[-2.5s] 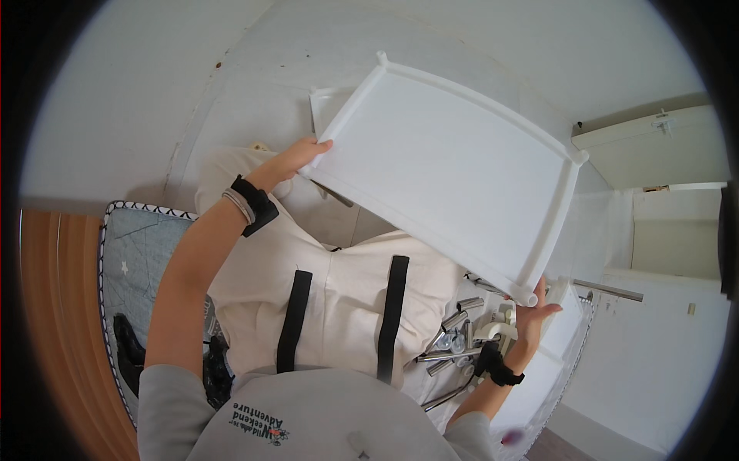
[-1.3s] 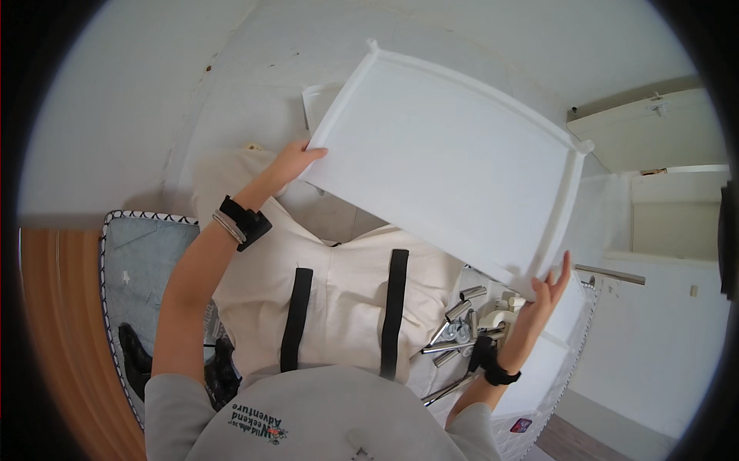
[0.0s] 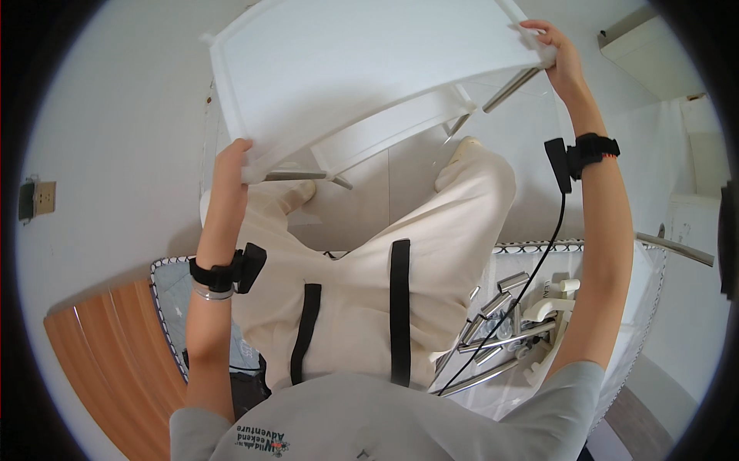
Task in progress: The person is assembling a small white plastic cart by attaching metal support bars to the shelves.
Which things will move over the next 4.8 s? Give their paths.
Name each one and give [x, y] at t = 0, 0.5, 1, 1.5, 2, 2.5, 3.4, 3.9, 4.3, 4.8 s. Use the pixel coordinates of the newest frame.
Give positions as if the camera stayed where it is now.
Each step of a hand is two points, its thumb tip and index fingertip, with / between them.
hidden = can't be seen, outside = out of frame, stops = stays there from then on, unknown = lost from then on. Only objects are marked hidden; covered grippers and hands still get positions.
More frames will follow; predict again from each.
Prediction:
white plastic two-tier cart with metal bars: [369, 75] [401, 81] [394, 92] [395, 89] [390, 85] [390, 83] [330, 80] [309, 92] [302, 101] [306, 100]
left hand: [247, 142]/[252, 145] [265, 119]/[266, 124] [263, 118]/[262, 125] [259, 118]/[259, 127] [259, 117]/[263, 124] [255, 124]/[264, 129] [215, 133]/[233, 123] [176, 132]/[195, 116] [183, 175]/[202, 154] [194, 179]/[215, 156]
right hand: [540, 37]/[522, 24] [536, 40]/[524, 29] [534, 35]/[523, 28] [527, 36]/[518, 27] [524, 36]/[514, 28] [529, 35]/[519, 29] [507, 22]/[492, 20] [522, 26]/[508, 20] [513, 29]/[499, 22] [514, 33]/[501, 26]

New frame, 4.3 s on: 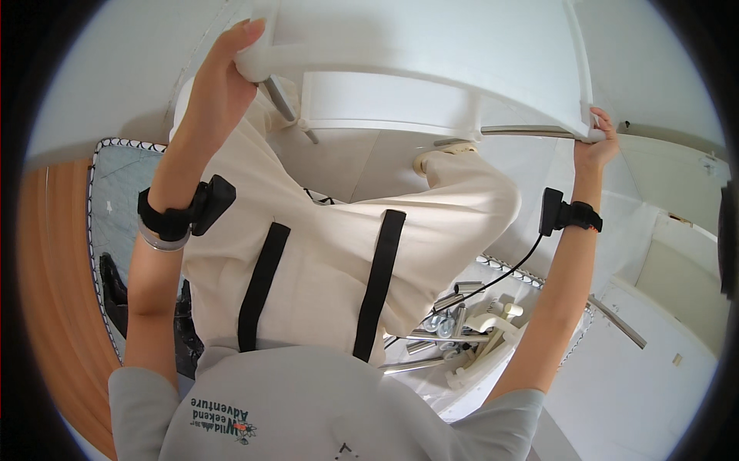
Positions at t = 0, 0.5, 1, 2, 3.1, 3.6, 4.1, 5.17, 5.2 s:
white plastic two-tier cart with metal bars: [421, 40] [423, 42] [422, 42] [405, 51] [404, 47] [403, 48] [410, 48] [427, 43] [430, 43]
left hand: [241, 24]/[271, 16] [254, 38]/[285, 28] [251, 44]/[280, 34] [255, 66]/[274, 55] [255, 55]/[271, 45] [254, 61]/[272, 48] [252, 10]/[253, 27] [294, 30]/[251, 17] [294, 30]/[252, 18]
right hand: [601, 118]/[594, 104] [599, 121]/[593, 107] [596, 118]/[589, 105] [574, 92]/[569, 104] [572, 98]/[567, 106] [570, 97]/[565, 106] [571, 99]/[568, 107] [611, 81]/[611, 87] [606, 80]/[611, 83]

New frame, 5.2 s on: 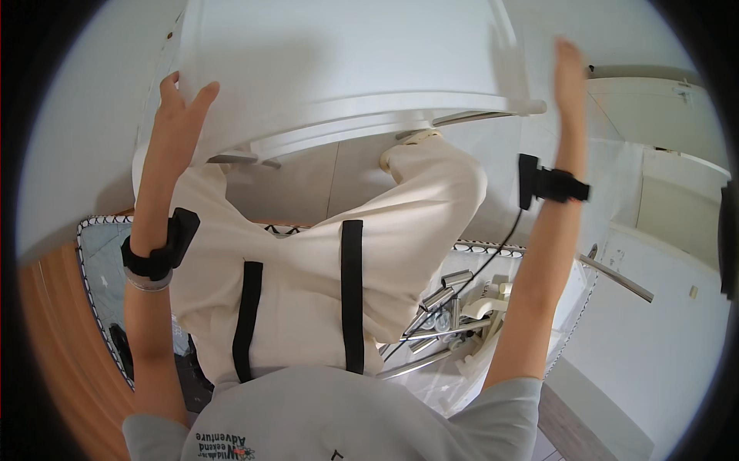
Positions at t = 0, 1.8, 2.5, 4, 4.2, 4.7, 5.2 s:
white plastic two-tier cart with metal bars: [352, 52] [343, 56] [341, 57] [342, 51] [351, 49] [337, 42] [323, 40]
right hand: [552, 40]/[559, 41] [507, 50]/[527, 50] [507, 52]/[513, 67] [503, 62]/[517, 72] [504, 64]/[517, 72] [500, 65]/[516, 70] [536, 98]/[542, 97]

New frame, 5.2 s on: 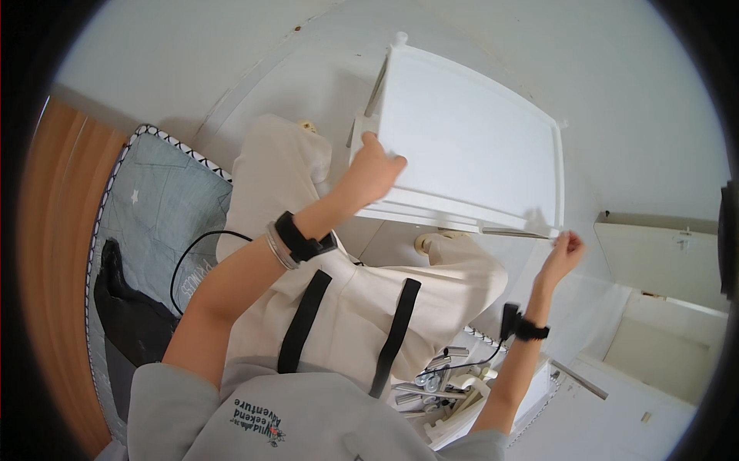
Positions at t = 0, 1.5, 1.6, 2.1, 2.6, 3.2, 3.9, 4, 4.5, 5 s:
white plastic two-tier cart with metal bars: [468, 144] [451, 151] [455, 152] [459, 161] [455, 150] [453, 150] [453, 155] stops
left hand: [401, 158]/[373, 145] [373, 123]/[370, 116] [378, 121]/[370, 117] [379, 114]/[367, 114] [382, 108]/[372, 111] [383, 101]/[367, 106] [365, 126]/[363, 120] [366, 127]/[363, 121] [373, 121]/[362, 122] [371, 115]/[362, 120]
right hand: [564, 233]/[568, 233] [501, 224]/[489, 214] [503, 225]/[491, 215] unknown

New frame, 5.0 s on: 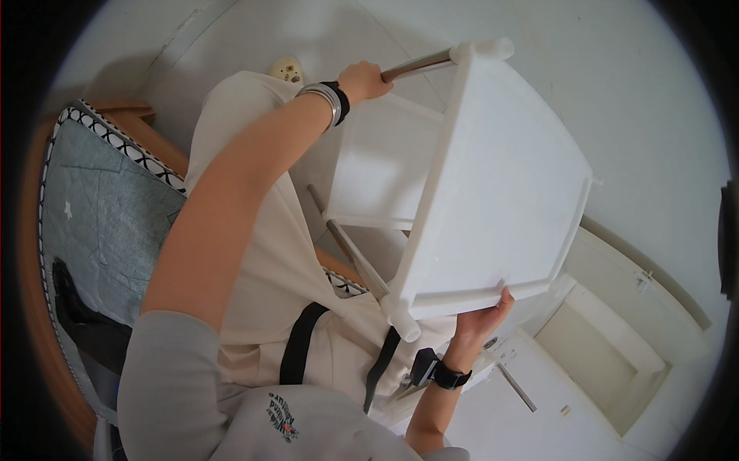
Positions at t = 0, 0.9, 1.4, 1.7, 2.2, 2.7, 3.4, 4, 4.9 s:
white plastic two-tier cart with metal bars: [485, 190] [478, 190] [490, 203] [491, 207] [488, 209] [488, 204] [493, 213] [486, 220] [491, 234]
left hand: [388, 85]/[373, 85] [394, 92]/[375, 87] [365, 120]/[380, 100] [365, 122]/[381, 104] [361, 121]/[382, 108] [380, 97]/[395, 82] [364, 131]/[350, 117] [368, 144]/[359, 133] unknown
right hand: [507, 290]/[501, 269] [506, 292]/[500, 272] [517, 293]/[510, 275] [520, 293]/[512, 275] [518, 293]/[510, 275] [528, 315]/[523, 306] [518, 138]/[529, 120] [474, 95]/[485, 116] [486, 127]/[495, 148]

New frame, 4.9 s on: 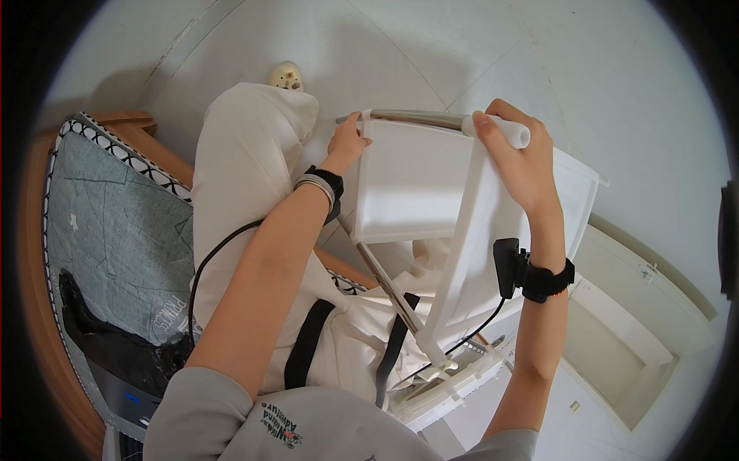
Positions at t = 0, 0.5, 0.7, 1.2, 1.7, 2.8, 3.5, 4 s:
white plastic two-tier cart with metal bars: [491, 225] [486, 222] [479, 218] [511, 242] [521, 246] [522, 244] [551, 196] [536, 188]
right hand: [477, 118]/[489, 139] [472, 107]/[485, 131] [461, 107]/[476, 128] [557, 180]/[574, 157] [558, 284]/[557, 278] [567, 272]/[561, 254] [515, 297]/[513, 286] [513, 303]/[509, 281]

